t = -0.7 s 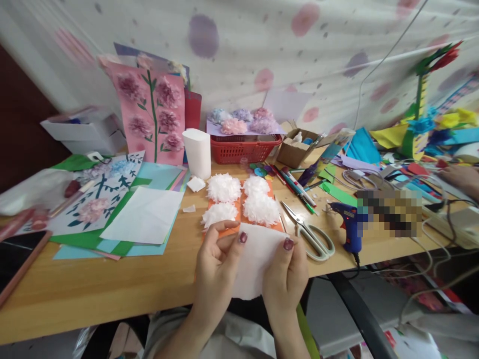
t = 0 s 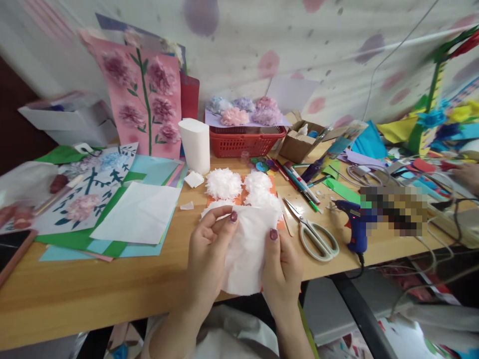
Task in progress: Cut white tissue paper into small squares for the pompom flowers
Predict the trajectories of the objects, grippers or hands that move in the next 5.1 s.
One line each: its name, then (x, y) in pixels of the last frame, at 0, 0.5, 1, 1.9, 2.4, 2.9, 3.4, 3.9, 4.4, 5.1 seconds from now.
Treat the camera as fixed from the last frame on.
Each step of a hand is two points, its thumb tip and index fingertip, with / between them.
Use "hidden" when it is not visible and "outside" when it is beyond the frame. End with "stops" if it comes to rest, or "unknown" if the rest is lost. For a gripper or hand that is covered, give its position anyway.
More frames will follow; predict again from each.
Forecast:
white tissue paper sheet: (248, 249) (262, 240) (257, 237) (235, 217) (213, 202) (204, 198) (218, 205) (224, 207) (229, 218) (225, 218)
scissors with pale gray-green handles: (308, 228) (308, 228) (308, 228) (306, 229) (324, 226) (303, 296) (301, 299) (299, 292) (306, 300) (297, 298)
left hand: (240, 212)/(233, 211) (255, 244)/(242, 220) (250, 237)/(241, 220) (229, 227)/(221, 204) (213, 216)/(195, 191) (206, 216)/(197, 193) (216, 220)/(209, 191) (228, 224)/(217, 198) (235, 244)/(219, 198) (234, 249)/(201, 190)
right hand: (270, 232)/(259, 249) (283, 227)/(277, 251) (281, 236)/(271, 256) (318, 239)/(313, 235) (332, 238)/(334, 238) (354, 294)/(280, 288) (373, 296)/(264, 285) (364, 283)/(266, 276) (377, 299)/(267, 289) (329, 290)/(271, 296)

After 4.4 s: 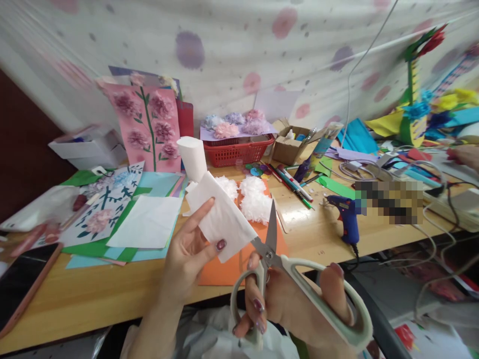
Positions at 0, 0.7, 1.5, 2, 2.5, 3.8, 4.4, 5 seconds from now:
white tissue paper sheet: (220, 215) (215, 216) (214, 215) (226, 228) (231, 234) (238, 245) stops
scissors with pale gray-green handles: (280, 273) (276, 276) (272, 278) (275, 280) (277, 271) (276, 267) (275, 262) (271, 261)
left hand: (225, 236)/(211, 200) (224, 240)/(195, 194) (218, 239)/(191, 193) (227, 253)/(206, 201) (232, 257)/(210, 206) (237, 268)/(221, 213) (236, 267)/(219, 213) (236, 263)/(215, 211)
right hand: (328, 262)/(250, 268) (300, 264)/(256, 276) (288, 267)/(258, 287) (306, 268)/(238, 269) (294, 256)/(248, 255) (302, 252)/(236, 248) (296, 248)/(244, 242) (287, 245)/(246, 248)

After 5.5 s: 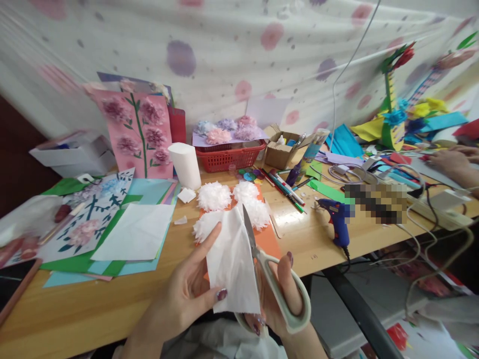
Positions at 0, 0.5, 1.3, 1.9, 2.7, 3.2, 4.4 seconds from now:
white tissue paper sheet: (233, 260) (232, 260) (174, 258) (224, 256) (238, 267) (231, 269) (209, 270)
scissors with pale gray-green handles: (262, 266) (261, 268) (299, 230) (292, 233) stops
left hand: (227, 285)/(214, 225) (224, 284)/(212, 224) (188, 247)/(185, 219) (226, 252)/(217, 224) (230, 252)/(209, 219) (202, 238)/(226, 230) (194, 245)/(218, 236)
right hand: (282, 251)/(234, 247) (271, 254)/(241, 252) (303, 237)/(297, 229) (289, 239)/(286, 235) (249, 264)/(238, 256) (250, 264)/(237, 259) (225, 280)/(198, 268)

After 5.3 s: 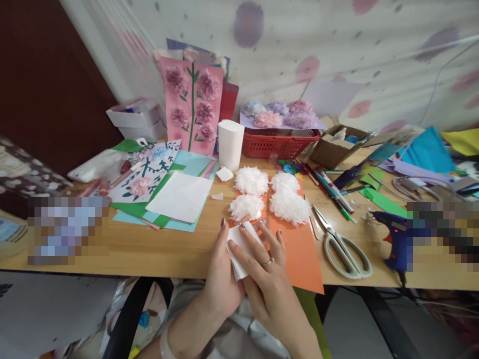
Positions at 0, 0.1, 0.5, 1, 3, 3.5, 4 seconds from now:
white tissue paper sheet: (242, 249) (242, 250) (248, 244) (256, 244) (236, 208) (234, 205) (246, 212)
scissors with pale gray-green handles: (338, 242) (338, 242) (338, 242) (338, 242) hidden (315, 302) (313, 290)
left hand: (229, 221)/(255, 217) (234, 223)/(255, 217) (231, 217)/(244, 206) (241, 220)/(256, 214) (231, 222)/(227, 208) (227, 224)/(225, 202) (242, 229)/(239, 212)
right hand: (249, 269)/(228, 246) (249, 270)/(227, 246) (275, 261)/(270, 264) (250, 258)/(254, 282) unknown

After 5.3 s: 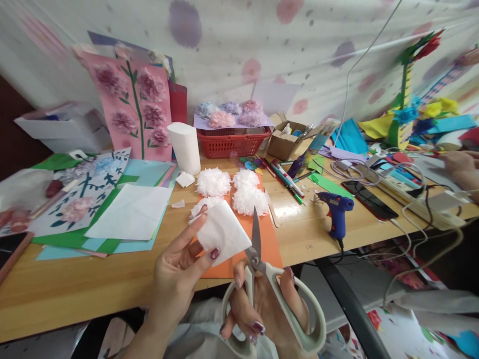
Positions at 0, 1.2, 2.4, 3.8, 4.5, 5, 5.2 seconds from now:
white tissue paper sheet: (222, 232) (233, 240) (235, 242) (237, 256) (233, 265) (235, 246) (234, 246)
scissors with pale gray-green handles: (263, 277) (266, 278) (258, 279) (299, 222) stops
left hand: (220, 246)/(205, 217) (230, 251)/(216, 222) (230, 253)/(220, 223) (233, 267)/(225, 230) (224, 252)/(221, 250) (221, 242)/(226, 237) (229, 246)/(227, 231)
right hand: (287, 262)/(240, 287) (289, 260)/(235, 286) (268, 262)/(224, 256) (244, 255)/(236, 251) (248, 259)/(240, 259) (250, 252)/(245, 255) (249, 255)/(243, 258)

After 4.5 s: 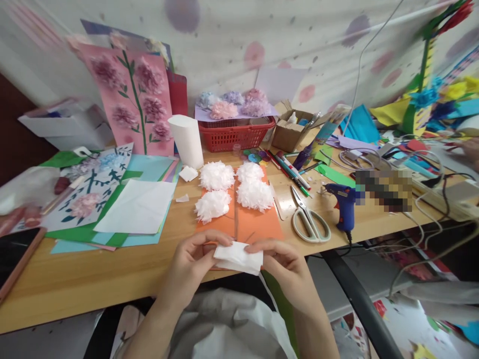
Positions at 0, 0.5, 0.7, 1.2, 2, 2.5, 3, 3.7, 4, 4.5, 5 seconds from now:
white tissue paper sheet: (239, 257) (241, 239) (239, 239) (241, 246) (221, 234) (199, 217) (199, 214) (204, 215) (208, 220) (225, 233) (223, 235)
scissors with pale gray-green handles: (305, 214) (305, 214) (305, 214) (305, 214) (303, 214) (311, 211) (295, 229) (247, 283) (248, 283) (257, 280) (251, 286)
left hand: (229, 246)/(226, 243) (226, 235)/(231, 230) (234, 239)/(232, 224) (236, 244)/(218, 220) (219, 243)/(206, 251) (195, 228)/(192, 210) (193, 228)/(191, 209) (200, 227)/(194, 214) (205, 225)/(195, 216) (222, 237)/(210, 228) (218, 238)/(207, 230)
right hand: (254, 252)/(246, 252) (256, 245)/(251, 248) (255, 248)/(249, 251) (252, 263)/(249, 237) (301, 226)/(302, 225) (311, 224)/(307, 228) unknown

